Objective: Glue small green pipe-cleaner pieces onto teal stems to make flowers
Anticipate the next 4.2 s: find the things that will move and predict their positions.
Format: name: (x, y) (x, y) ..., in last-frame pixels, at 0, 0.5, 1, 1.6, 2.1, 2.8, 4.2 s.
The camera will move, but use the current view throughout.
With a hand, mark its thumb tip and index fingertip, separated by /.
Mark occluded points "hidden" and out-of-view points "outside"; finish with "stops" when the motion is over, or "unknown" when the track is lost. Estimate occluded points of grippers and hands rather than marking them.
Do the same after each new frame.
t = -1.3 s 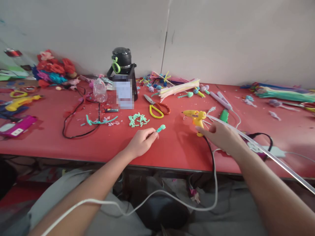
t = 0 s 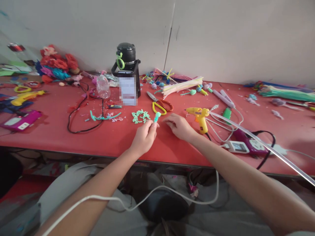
teal pipe-cleaner stem with green bud: (157, 117) (168, 120) (164, 119) (165, 121) (166, 120) (169, 122) (170, 123)
left hand: (156, 122)/(157, 129) (169, 126)/(166, 135) (167, 126)/(163, 134) (167, 126)/(163, 135) (167, 125)/(161, 135) (168, 126)/(165, 134) (168, 127)/(168, 132)
right hand: (168, 122)/(163, 123) (170, 128)/(171, 129) (168, 126)/(168, 130) (167, 128)/(167, 133) (173, 122)/(173, 125) (173, 121)/(172, 125) (171, 125)/(172, 129)

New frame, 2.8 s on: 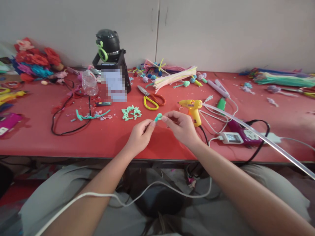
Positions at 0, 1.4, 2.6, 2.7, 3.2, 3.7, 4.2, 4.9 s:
yellow hot glue gun: (192, 107) (192, 107) (192, 107) (192, 107) (192, 107) (191, 106) (187, 120) (184, 122)
right hand: (162, 117)/(163, 121) (160, 121)/(162, 124) (165, 120)/(168, 124) (167, 120)/(169, 123) (179, 129)/(198, 134) (186, 112)/(194, 117) (177, 126)/(181, 132) (176, 129)/(180, 133)

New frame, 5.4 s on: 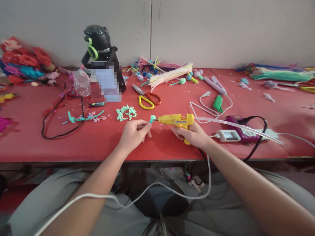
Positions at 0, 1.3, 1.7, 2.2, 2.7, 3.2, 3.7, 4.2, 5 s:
yellow hot glue gun: (179, 121) (184, 113) (186, 106) stops
teal pipe-cleaner stem with green bud: (152, 119) (154, 120) (155, 122) (147, 114) (151, 111) (138, 108) (155, 116) (158, 118) (160, 120)
left hand: (152, 124)/(152, 130) (152, 125)/(152, 131) (154, 128)/(153, 134) (149, 120)/(150, 127) (153, 118)/(154, 126) (142, 112)/(143, 120) (156, 121)/(154, 128) (157, 123)/(155, 131) (158, 126)/(157, 132)
right hand: (172, 129)/(176, 133) (177, 119)/(177, 120) (180, 115)/(189, 116) (157, 127)/(157, 129) (126, 116)/(127, 117) (144, 118)/(145, 118) (156, 126)/(157, 130) (157, 125)/(160, 131) (167, 120)/(168, 123)

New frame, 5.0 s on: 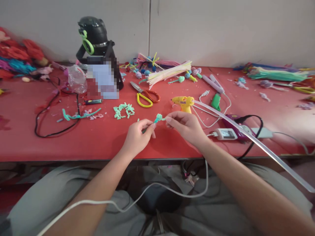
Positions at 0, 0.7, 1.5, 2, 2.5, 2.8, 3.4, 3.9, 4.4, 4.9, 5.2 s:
right hand: (165, 118)/(166, 122) (163, 119)/(164, 122) (167, 118)/(168, 119) (163, 121)/(163, 119) (163, 122)/(163, 120) (163, 121)/(163, 119) (161, 120)/(162, 118) (164, 121)/(161, 117) (164, 121)/(161, 121) (165, 120)/(161, 117) (171, 113)/(178, 123)

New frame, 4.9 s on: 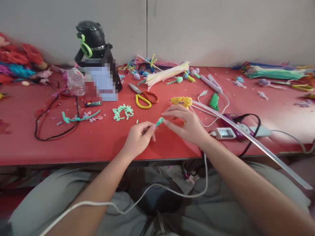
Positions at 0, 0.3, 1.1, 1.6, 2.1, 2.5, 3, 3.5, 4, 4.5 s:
yellow hot glue gun: (183, 102) (183, 102) (181, 107) (176, 120) (175, 121) (175, 121) (175, 121) (175, 121) (176, 118) (185, 104)
teal pipe-cleaner stem with green bud: (159, 121) (157, 118) (150, 115) (149, 116) (149, 116) (150, 116) (149, 116) (149, 116) (150, 116) (152, 118)
left hand: (157, 125)/(157, 133) (155, 123)/(155, 129) (150, 120)/(150, 126) (150, 121)/(150, 126) (149, 121)/(150, 126) (149, 121)/(150, 126) (150, 121)/(150, 126) (150, 121)/(150, 126) (150, 120)/(149, 126) (151, 123)/(152, 129)
right hand: (164, 121)/(160, 118) (170, 114)/(177, 123) (173, 114)/(175, 119) (165, 125)/(165, 127) (165, 125)/(164, 128) (165, 126)/(163, 126) (165, 126)/(160, 121) (165, 125)/(160, 119) (166, 123)/(163, 123) (174, 113)/(182, 111)

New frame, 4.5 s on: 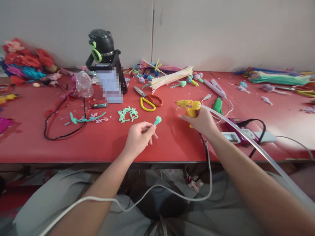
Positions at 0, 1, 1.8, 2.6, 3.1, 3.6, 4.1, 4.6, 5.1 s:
teal pipe-cleaner stem with green bud: (157, 121) (156, 119) (153, 113) (156, 115) (158, 116) (160, 119) stops
right hand: (179, 115)/(186, 114) (140, 119)/(138, 120) (163, 123)/(163, 124) (158, 124)/(159, 127) (159, 125)/(162, 128) (165, 118)/(167, 121) (164, 119)/(167, 122) (164, 120)/(167, 124) (166, 118)/(169, 120)

